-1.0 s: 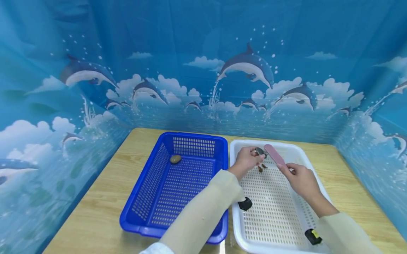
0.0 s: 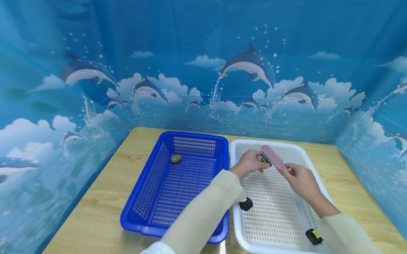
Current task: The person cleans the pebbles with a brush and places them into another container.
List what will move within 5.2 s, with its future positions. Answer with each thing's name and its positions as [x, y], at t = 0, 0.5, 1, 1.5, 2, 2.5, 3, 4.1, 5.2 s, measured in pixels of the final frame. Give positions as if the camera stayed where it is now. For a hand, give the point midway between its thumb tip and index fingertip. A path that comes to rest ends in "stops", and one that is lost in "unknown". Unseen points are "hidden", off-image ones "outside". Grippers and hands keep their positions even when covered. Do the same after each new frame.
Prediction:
dark gray pebble: [266, 159] [265, 157] [261, 153] [261, 157] [266, 162] [262, 156] [258, 153] [267, 162] [262, 153]
left hand: [269, 163] [267, 158] [263, 154] [266, 161] [268, 164] [264, 156] [262, 155] [269, 165] [263, 152]

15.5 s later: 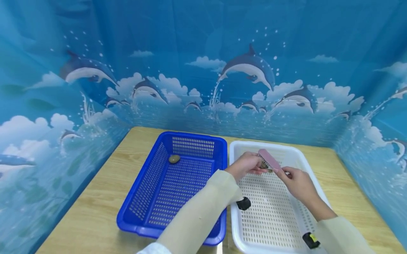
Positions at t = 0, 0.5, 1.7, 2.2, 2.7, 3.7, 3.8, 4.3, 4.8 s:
dark gray pebble: [264, 164] [263, 162] [258, 160] [260, 162] [260, 159] [259, 160] [259, 160] [262, 163] [259, 158]
left hand: [263, 162] [263, 162] [254, 147] [257, 149] [261, 154] [257, 156] [258, 157] [261, 160] [256, 154]

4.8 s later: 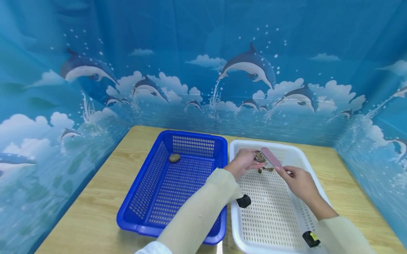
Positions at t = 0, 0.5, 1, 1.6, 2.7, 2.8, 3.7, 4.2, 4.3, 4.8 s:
left hand: [257, 153] [255, 149] [257, 149] [259, 152] [262, 154] [262, 153] [253, 145] [257, 147] [258, 148] [260, 148]

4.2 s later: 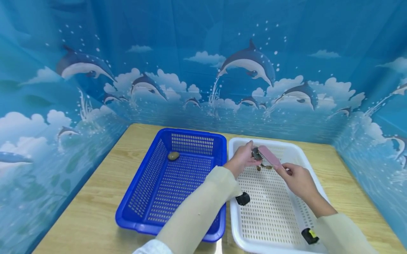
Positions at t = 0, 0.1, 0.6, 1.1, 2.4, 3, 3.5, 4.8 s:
dark gray pebble: [257, 154] [259, 156] [260, 156] [257, 150] [260, 154] [265, 158] [261, 154] [262, 156]
left hand: [256, 145] [257, 146] [260, 146] [256, 145] [259, 150] [265, 156] stops

